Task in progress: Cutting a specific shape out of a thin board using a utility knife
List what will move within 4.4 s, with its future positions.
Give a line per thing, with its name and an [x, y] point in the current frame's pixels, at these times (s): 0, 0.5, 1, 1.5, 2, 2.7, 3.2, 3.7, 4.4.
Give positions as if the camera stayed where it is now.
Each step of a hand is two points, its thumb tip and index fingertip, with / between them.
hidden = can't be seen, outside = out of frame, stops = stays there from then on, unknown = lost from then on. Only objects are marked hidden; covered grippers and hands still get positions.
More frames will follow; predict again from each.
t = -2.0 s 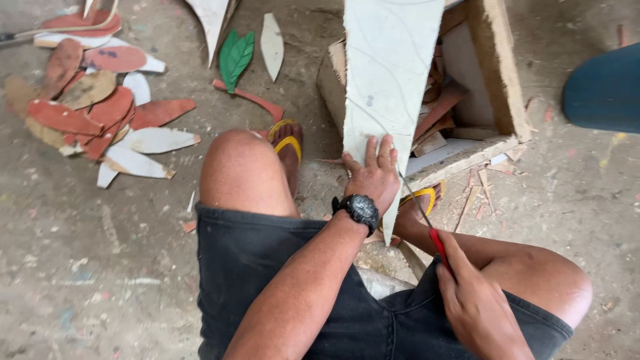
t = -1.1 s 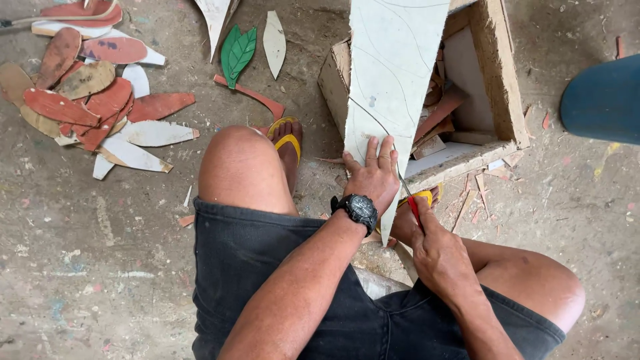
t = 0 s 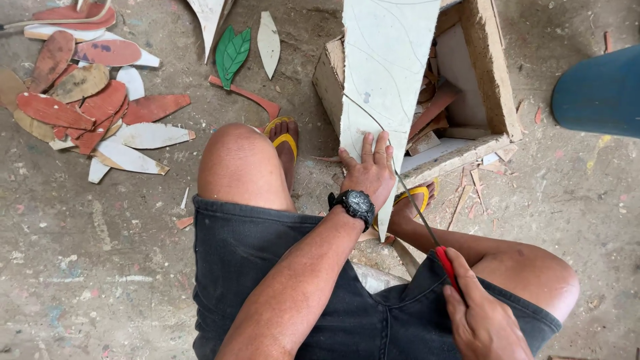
red-handled keyhole saw: [434, 240] [403, 191] [402, 189] [402, 181] [430, 232] [410, 197] [411, 205] stops
large white board with pencil outlines: [385, 70] [384, 68] [383, 69] [388, 68] [385, 70] [390, 60] [397, 58] [401, 61] [453, 104]
left hand: [380, 167]/[390, 146] [378, 163]/[387, 147] [378, 164]/[388, 148] [381, 164]/[391, 147] [380, 166]/[390, 145] [376, 183]/[391, 147] [394, 160]/[371, 117] [394, 167]/[363, 166] [392, 176]/[379, 189]
right hand: [448, 289]/[451, 245] [410, 219]/[406, 190] [407, 213]/[406, 186] [406, 203]/[405, 177] [441, 275]/[440, 237] [416, 228]/[416, 196] [411, 233]/[414, 202] stops

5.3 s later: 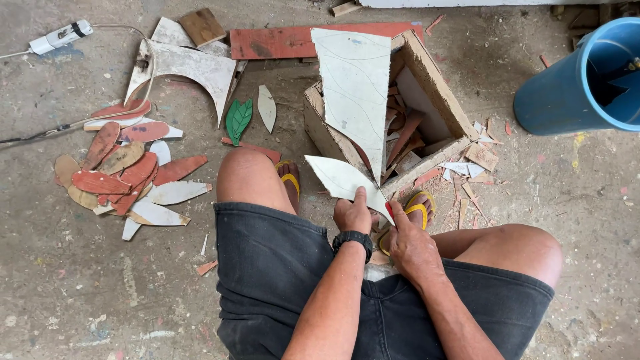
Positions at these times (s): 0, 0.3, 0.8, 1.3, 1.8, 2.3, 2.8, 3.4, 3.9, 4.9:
red-handled keyhole saw: [388, 206] [388, 207] [386, 206] [392, 201] [387, 205] [393, 202] [391, 202] [400, 196] [421, 159] [412, 139]
large white board with pencil outlines: [354, 88] [354, 88] [354, 88] [354, 88] [354, 88] [354, 88] [354, 88] [354, 88] [354, 88] [402, 74]
leaf-shaped white board piece: [349, 183] [356, 175] [358, 171] [348, 181] [354, 173] [345, 180] [365, 171] [355, 167] [357, 169] [383, 179]
left hand: [363, 189]/[361, 205] [370, 189]/[364, 201] [365, 184]/[360, 197] [357, 187]/[356, 196] [354, 181]/[355, 193] [349, 187]/[346, 192] [367, 182]/[372, 198] [355, 174]/[358, 182] [358, 177]/[359, 185] [384, 191]/[380, 202]
right hand: [393, 228]/[390, 201] [392, 227]/[389, 201] [393, 227]/[388, 199] [401, 218]/[401, 199] [394, 227]/[388, 198] [397, 219]/[397, 197] [394, 220]/[395, 195] [402, 217]/[405, 192] [418, 194]/[426, 182] [404, 175]/[411, 162]

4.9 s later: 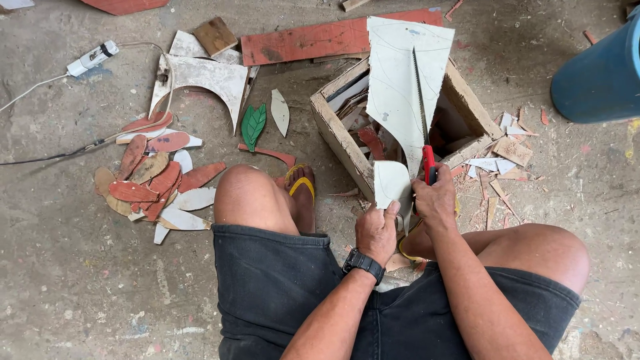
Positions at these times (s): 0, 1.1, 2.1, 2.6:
red-handled keyhole saw: [426, 143] [413, 141] [476, 142] [420, 186]
large white board with pencil outlines: [405, 80] [407, 73] [425, 74] [413, 77]
leaf-shaped white board piece: [393, 188] [379, 171] [362, 180] [356, 177]
left hand: [393, 201]/[391, 212] [393, 172]/[390, 205] [385, 190]/[376, 192] [367, 184]/[361, 186]
right hand: [417, 181]/[425, 167] [401, 169]/[407, 170] [466, 171]/[479, 165] [423, 228]/[436, 196]

